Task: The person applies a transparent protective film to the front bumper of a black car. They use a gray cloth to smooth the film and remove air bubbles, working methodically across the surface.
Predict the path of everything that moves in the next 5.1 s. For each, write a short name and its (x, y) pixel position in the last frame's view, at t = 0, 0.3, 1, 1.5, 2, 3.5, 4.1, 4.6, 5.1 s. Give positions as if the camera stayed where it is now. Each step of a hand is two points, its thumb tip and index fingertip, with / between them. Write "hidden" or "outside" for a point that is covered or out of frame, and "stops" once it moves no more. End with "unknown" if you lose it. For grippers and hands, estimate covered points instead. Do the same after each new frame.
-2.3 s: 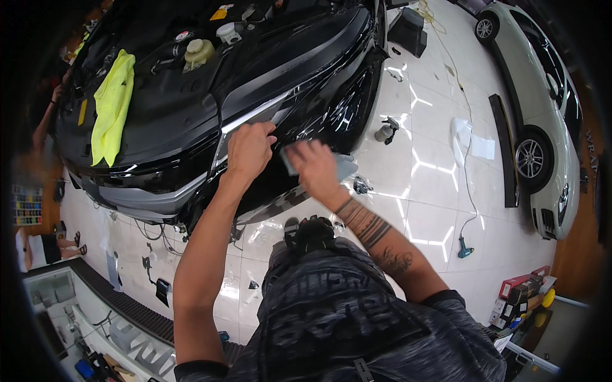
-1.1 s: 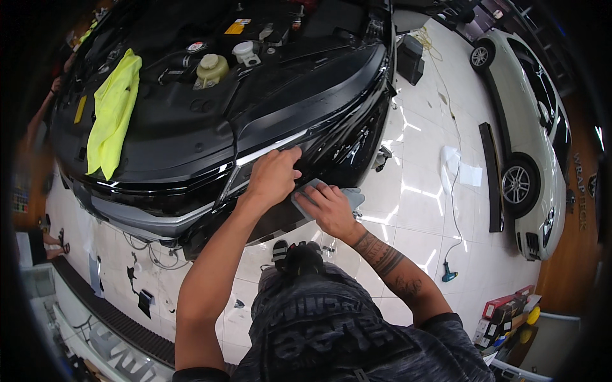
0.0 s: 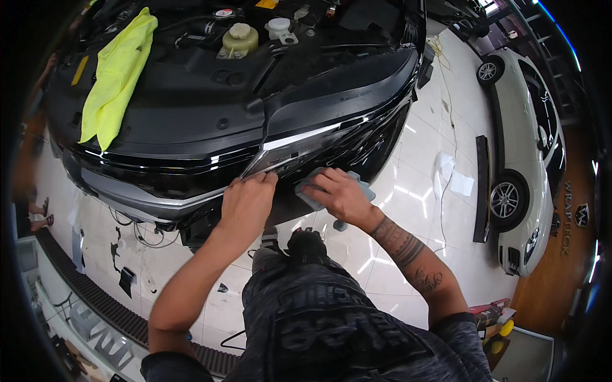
gray microfiber cloth: (335, 191) (331, 193) (313, 202) (299, 202) (270, 216) (387, 190) (385, 179) (375, 196) (367, 199)
transparent protective film: (335, 158) (328, 157) (307, 169) (313, 173) (290, 186) (347, 142) (338, 122) (363, 142) (352, 142)
left hand: (268, 191)/(273, 184) (268, 194)/(274, 185) (240, 203)/(241, 194) (204, 214)/(206, 205) (185, 218)/(190, 205) (399, 84)/(393, 66) (395, 76)/(409, 69) (377, 121)/(385, 128) (375, 123)/(383, 127)
right hand: (323, 199)/(305, 187) (311, 199)/(295, 187) (300, 203)/(284, 193) (285, 202)/(269, 191) (262, 218)/(246, 209) (386, 172)/(393, 168) (370, 152)/(382, 141) (364, 164)/(376, 160) (356, 168)/(371, 160)

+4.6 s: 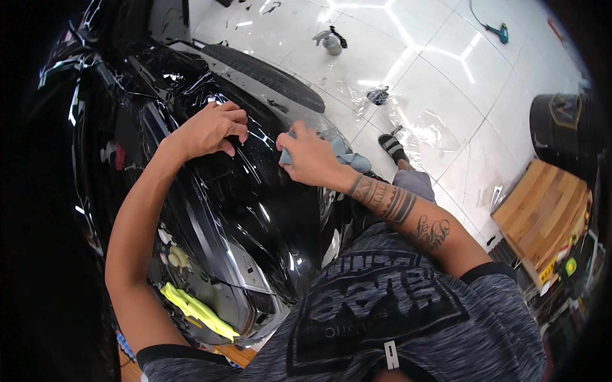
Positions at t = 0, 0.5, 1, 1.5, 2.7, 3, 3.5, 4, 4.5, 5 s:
gray microfiber cloth: (330, 153) (326, 173) (320, 178) (306, 187) (291, 215) (298, 218) (294, 209) (295, 213) (299, 205) (301, 223)
transparent protective film: (253, 177) (254, 187) (251, 192) (254, 191) (255, 179) (259, 174) (260, 166) (263, 178) (262, 200) (269, 215)
left hand: (230, 154)/(239, 141) (235, 154)/(238, 145) (242, 161)/(243, 158) (242, 145)/(238, 137) (217, 196)/(207, 198) (215, 196)/(213, 200) (229, 186)/(225, 195) (229, 190)/(224, 199) (235, 199)/(215, 189) (239, 183)/(221, 177)
right hand: (285, 164)/(282, 148) (283, 185)/(276, 165) (263, 187)/(266, 181) (276, 194)/(276, 179) (262, 196)/(264, 183) (262, 199)/(262, 186) (263, 202)/(262, 189) (264, 206)/(265, 193) (274, 194)/(273, 184) (266, 211)/(270, 197)

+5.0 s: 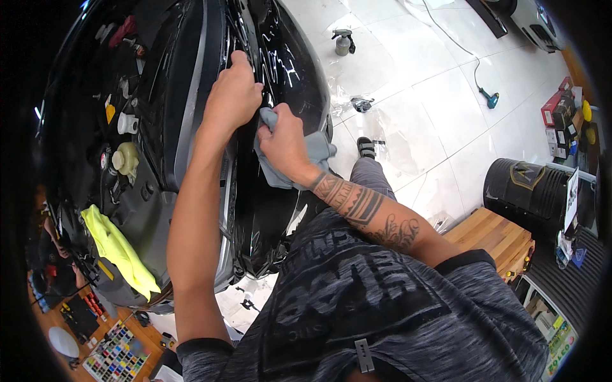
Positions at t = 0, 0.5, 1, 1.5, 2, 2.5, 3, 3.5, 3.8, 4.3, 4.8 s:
gray microfiber cloth: (292, 153) (319, 141) (336, 111) (330, 112) (341, 110) (352, 149) (338, 134) (337, 124) (331, 119) (326, 120) (320, 129)
transparent protective film: (266, 129) (269, 130) (266, 132) (268, 134) (275, 127) (266, 110) (261, 106) (266, 108) stops
left hand: (255, 81)/(241, 67) (253, 75)/(237, 64) (256, 77)/(239, 63) (256, 73)/(240, 63) (235, 73)/(232, 69) (269, 50)/(283, 46) (261, 59)/(272, 50) (270, 88)/(275, 80) (274, 86)/(277, 87) (285, 94)/(285, 93) (287, 92)/(285, 89)
right hand: (262, 127)/(271, 115) (273, 159)/(261, 143) (305, 139)/(285, 129) (302, 137)/(282, 125) (338, 103)/(326, 82) (350, 125)/(342, 106) (331, 122)/(324, 100) (309, 122)/(300, 102) (308, 121)/(301, 104) (307, 130)/(298, 102) (280, 152)/(266, 129)

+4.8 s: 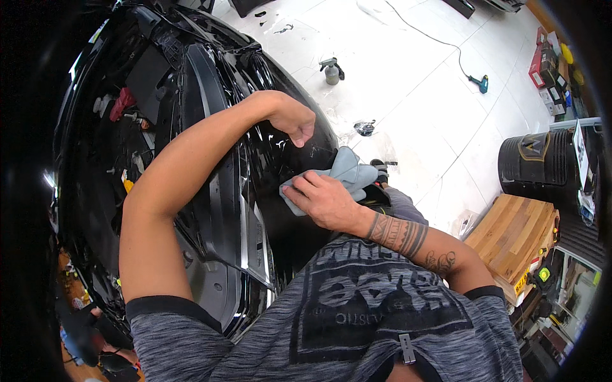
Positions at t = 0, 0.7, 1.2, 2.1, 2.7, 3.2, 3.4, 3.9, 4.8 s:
gray microfiber cloth: (337, 178) (334, 163) (331, 135) (328, 119) (327, 118) (329, 119) (327, 118) (327, 119) (324, 113)
transparent protective film: (282, 167) (279, 167) (276, 151) (253, 143) (264, 150) (270, 157) (267, 138) (265, 145) (279, 133)
left hand: (298, 148)/(295, 145) (296, 146)/(291, 139) (276, 96)/(275, 94) (231, 43)/(222, 33) (220, 67)/(203, 74) (202, 82)/(194, 83) (212, 117)/(205, 119) (214, 122)/(204, 126) (232, 115)/(221, 117)
right hand: (305, 207)/(288, 189) (303, 185)/(283, 171) (303, 154)/(281, 144) (289, 144)/(278, 140) (295, 140)/(276, 134) (289, 147)/(279, 140) (289, 147)/(278, 139) (286, 147)/(278, 141) (289, 139)/(277, 137)

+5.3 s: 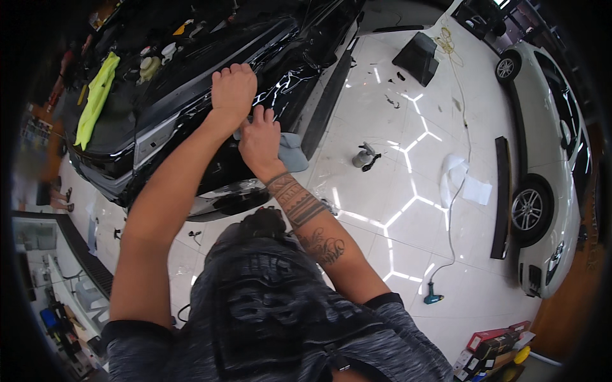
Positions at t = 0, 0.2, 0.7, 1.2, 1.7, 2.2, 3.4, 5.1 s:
gray microfiber cloth: (282, 150) (283, 149) (285, 147) (285, 146) (287, 147) (288, 148) (279, 135) (260, 153)
transparent protective film: (244, 119) (243, 120) (244, 116) (242, 117) (244, 113) (244, 118) (240, 121) (228, 128)
left hand: (243, 79)/(240, 75) (237, 84)/(235, 78) (232, 97)/(233, 89) (238, 118)/(237, 95) (232, 106)/(232, 100) (249, 101)/(241, 98) (238, 97)/(242, 90) (233, 100)/(237, 95)
right hand: (246, 132)/(245, 123) (245, 131)/(244, 121) (247, 130)/(246, 119) (251, 133)/(248, 119) (251, 134)/(246, 119) (253, 139)/(249, 120) (251, 134)/(242, 122) (235, 149)/(227, 137)

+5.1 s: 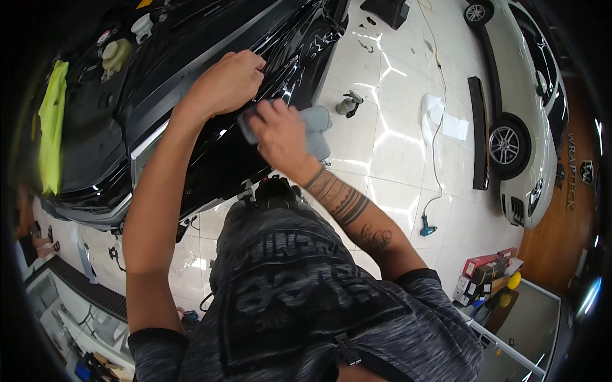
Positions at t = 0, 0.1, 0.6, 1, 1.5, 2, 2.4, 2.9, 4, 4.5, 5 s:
gray microfiber cloth: (298, 130) (285, 132) (290, 134) (274, 148) (321, 106) (341, 92) (351, 25) (347, 33) (348, 46) (352, 81) (327, 90)
transparent protective film: (253, 107) (254, 109) (251, 118) (239, 116) (255, 104) (297, 72) (310, 48) (299, 59) (318, 63) (301, 69) (293, 62)
left hand: (259, 73)/(257, 65) (261, 68)/(256, 65) (242, 110)/(239, 100) (216, 122)/(222, 103) (216, 75)/(225, 67) (295, 15)/(290, 8) (279, 18)/(272, 17) (261, 35)/(260, 30) (296, 39)/(293, 36) (287, 29)/(278, 29) (295, 27)/(283, 31)
right hand: (264, 130)/(252, 117) (272, 115)/(260, 104) (267, 121)/(258, 114) (230, 152)/(227, 145) (314, 79)/(303, 63) (336, 50)/(334, 38) (316, 8)/outside (302, 9)/(294, 3) (314, 21)/(303, 19) (325, 81)/(313, 69) (292, 98)/(277, 82)

